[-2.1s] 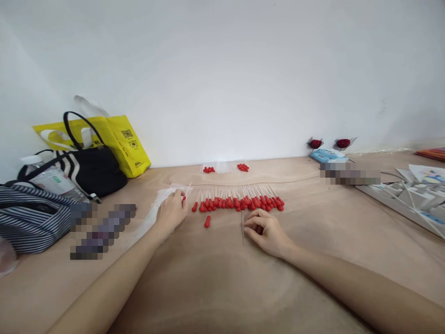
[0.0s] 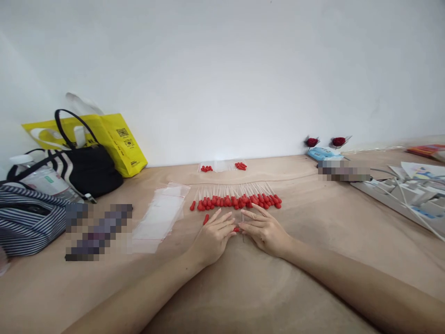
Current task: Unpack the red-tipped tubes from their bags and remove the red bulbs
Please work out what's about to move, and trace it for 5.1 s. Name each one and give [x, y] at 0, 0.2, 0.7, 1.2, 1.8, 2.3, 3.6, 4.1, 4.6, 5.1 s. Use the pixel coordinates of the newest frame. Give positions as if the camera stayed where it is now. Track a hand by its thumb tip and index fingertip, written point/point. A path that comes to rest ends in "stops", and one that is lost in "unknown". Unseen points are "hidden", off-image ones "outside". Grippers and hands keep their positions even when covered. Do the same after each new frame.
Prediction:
red rubber bulb: [234, 229] [232, 231] [228, 229] [198, 219] hidden hidden [190, 216] stops
red rubber bulb: [193, 206] [193, 206] [193, 206] [193, 206] [193, 206] [196, 213] [232, 230] [222, 226] [198, 216] [190, 211]
clear glass tube: [247, 229] [246, 231] [250, 223] [249, 216] [247, 224] stops
clear glass tube: [196, 194] [196, 194] [196, 194] [196, 194] [196, 194] [205, 200] [245, 231] [255, 222] [257, 215] [252, 223]
left hand: [233, 232]/[238, 229] [232, 232]/[238, 235] [228, 231]/[233, 228] [206, 219]/[198, 219] [204, 209]/[197, 207] [200, 212]/[196, 205] [231, 231]/[235, 235] [220, 226]/[225, 226] [202, 216]/[195, 214] [195, 202]/[187, 208]
right hand: [247, 230]/[236, 229] [247, 231]/[237, 231] [253, 226]/[244, 221] [257, 220]/[251, 223] [248, 229]/[242, 224] [250, 226]/[245, 218] [247, 232]/[243, 231] [256, 224]/[251, 222] [264, 218]/[257, 218] [254, 226]/[248, 224]

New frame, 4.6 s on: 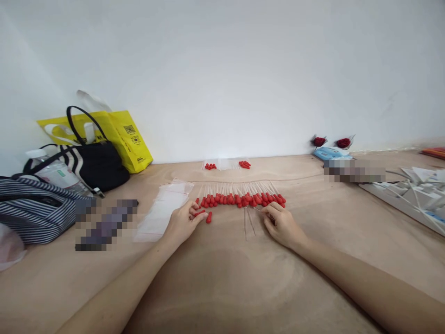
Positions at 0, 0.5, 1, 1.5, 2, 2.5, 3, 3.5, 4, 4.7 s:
red rubber bulb: [197, 201] [196, 203] [190, 191] [233, 226] [234, 225] [235, 227] [214, 215] [199, 213] stops
red rubber bulb: hidden [203, 202] [203, 202] [203, 202] [203, 202] [203, 202] [203, 202] [203, 202] [202, 203] [194, 194]
clear glass tube: [261, 213] [256, 222] stops
clear glass tube: [201, 190] [201, 191] [195, 178] [246, 225] [246, 224] [248, 227] [257, 217] [264, 213] [262, 221] hidden
clear glass tube: hidden hidden hidden hidden hidden hidden hidden [206, 190] [206, 190] [197, 184]
left hand: [206, 213]/[199, 211] [198, 199]/[190, 204] [192, 194]/[189, 200] [233, 229]/[232, 230] [234, 228]/[239, 219] [234, 230]/[238, 231] [213, 219]/[216, 214] [205, 216]/[196, 216] [200, 200]/[198, 205] [196, 193]/[193, 199]
right hand: [268, 217]/[260, 217] [257, 224]/[251, 222] [261, 219]/[256, 217] [253, 230]/[245, 218] [249, 229]/[240, 222] [250, 231]/[241, 228] [263, 220]/[254, 214] [273, 219]/[266, 217] [268, 220]/[259, 220] [263, 219]/[258, 217]

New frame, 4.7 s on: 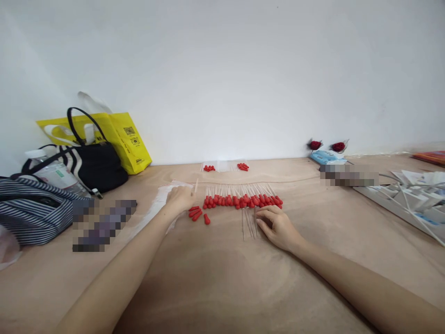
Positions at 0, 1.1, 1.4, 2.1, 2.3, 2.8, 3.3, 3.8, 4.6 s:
red rubber bulb: [193, 195] [234, 225] [235, 227] [224, 220] [204, 206] [193, 208] [196, 207] hidden hidden
clear glass tube: [196, 186] [245, 226] [247, 227] [249, 223] [255, 212] [263, 213] [259, 222] hidden hidden
left hand: [195, 194]/[191, 200] [236, 229]/[240, 220] [235, 230]/[243, 223] [221, 221]/[226, 219] [206, 210]/[209, 205] [199, 208]/[194, 207] [208, 203]/[203, 203] [209, 196]/[203, 205] [205, 196]/[203, 204]
right hand: [261, 220]/[255, 219] [248, 228]/[238, 223] [246, 231]/[237, 224] [255, 224]/[246, 217] [263, 220]/[252, 208] [272, 219]/[263, 216] [265, 220]/[256, 218] [259, 218]/[253, 220] [260, 218]/[255, 212]

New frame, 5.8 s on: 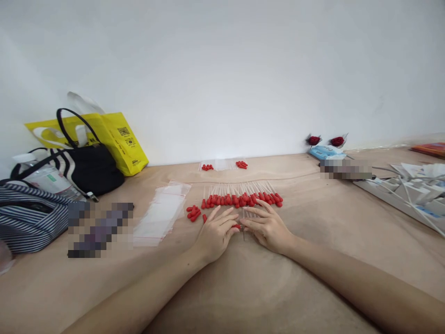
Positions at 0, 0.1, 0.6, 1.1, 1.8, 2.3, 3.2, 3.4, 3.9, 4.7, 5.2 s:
red rubber bulb: [236, 225] [236, 226] [237, 229] [236, 231] [192, 197] [185, 216] stops
red rubber bulb: [204, 204] [204, 204] [204, 204] [204, 204] [204, 204] [204, 204] [198, 200] [193, 184] [227, 227] [235, 231] [234, 233]
clear glass tube: [248, 225] [248, 226] [249, 229] [249, 231] [260, 210] [264, 216] [260, 222] hidden hidden hidden hidden
clear glass tube: [205, 192] [205, 192] [205, 192] [205, 192] [205, 192] [205, 192] [203, 189] [199, 172] [241, 227] [246, 231] [247, 233]
left hand: [236, 228]/[241, 224] [236, 228]/[239, 228] [235, 231]/[237, 236] [234, 232]/[238, 236] [192, 203]/[196, 197] [184, 205]/[181, 211] [204, 192]/[200, 197] [196, 184]/[196, 190] [235, 230]/[233, 226] [232, 234]/[235, 238] [230, 233]/[236, 237]
right hand: [247, 227]/[238, 225] [249, 226]/[239, 226] [250, 229]/[241, 229] [251, 232]/[243, 231] [266, 214]/[256, 207] [271, 219]/[264, 218] [264, 217]/[258, 214] [266, 214]/[260, 209] [243, 230]/[238, 226] [246, 231]/[241, 232] [252, 232]/[245, 231]

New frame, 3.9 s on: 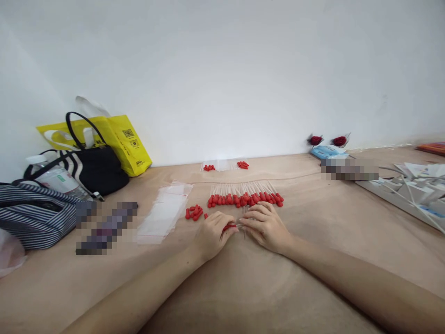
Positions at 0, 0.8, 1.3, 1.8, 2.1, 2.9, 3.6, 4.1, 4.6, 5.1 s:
red rubber bulb: [229, 225] [236, 230] [236, 231] [190, 203] [190, 212] hidden hidden hidden hidden hidden
red rubber bulb: [210, 202] [210, 202] [210, 202] [210, 202] [210, 202] [210, 199] [231, 223] [235, 227] [238, 229] [237, 233]
clear glass tube: [242, 225] [248, 230] [248, 231] [264, 206] [265, 218] [265, 222] hidden hidden hidden hidden
clear glass tube: hidden hidden hidden [212, 191] [212, 191] [212, 189] [248, 214] [249, 226] [251, 230] [250, 234]
left hand: [237, 228]/[235, 225] [234, 232]/[237, 237] [231, 232]/[238, 236] [188, 203]/[189, 197] [193, 205]/[186, 206] [210, 200]/[212, 197] [225, 229]/[230, 217] [236, 233]/[241, 221] [238, 233]/[244, 229] [235, 234]/[242, 234]
right hand: [245, 229]/[239, 225] [248, 230]/[242, 231] [253, 231]/[247, 230] [271, 211]/[261, 204] [270, 218]/[265, 218] [258, 232]/[258, 218] [258, 221]/[253, 204] [250, 227]/[244, 223] [246, 232]/[240, 228] [249, 234]/[244, 233]

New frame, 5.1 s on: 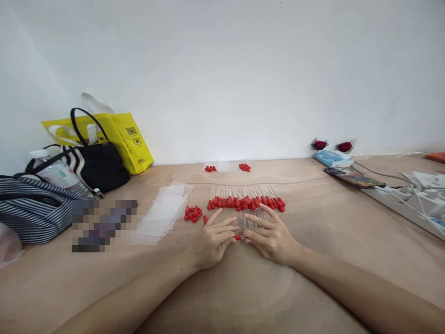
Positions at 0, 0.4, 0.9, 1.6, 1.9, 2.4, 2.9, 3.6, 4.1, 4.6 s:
red rubber bulb: [236, 238] [235, 239] [193, 196] [193, 199] [193, 201] [193, 204] [193, 204] [193, 204] [193, 204] hidden
red rubber bulb: [209, 205] [209, 205] [209, 205] [211, 204] [210, 202] [208, 214] [223, 229] [232, 232] [229, 231] [191, 203]
clear glass tube: [250, 238] [249, 239] [255, 214] [269, 211] [272, 222] [269, 227] hidden hidden hidden hidden
clear glass tube: hidden [212, 191] [212, 191] [213, 192] [213, 191] [223, 205] [238, 225] [246, 232] [245, 232] [263, 208]
left hand: [234, 238]/[241, 238] [231, 239]/[238, 243] [196, 195]/[193, 191] [212, 198]/[207, 207] [210, 196]/[204, 203] [210, 217]/[209, 220] [225, 231]/[224, 233] [232, 233]/[239, 228] [225, 230]/[231, 234] [193, 203]/[195, 194]
right hand: [248, 239]/[243, 237] [249, 241]/[244, 240] [264, 221]/[253, 210] [277, 214]/[272, 215] [279, 218]/[273, 219] [269, 220]/[267, 220] [253, 230]/[248, 215] [245, 235]/[237, 227] [254, 233]/[247, 233] [269, 215]/[261, 206]

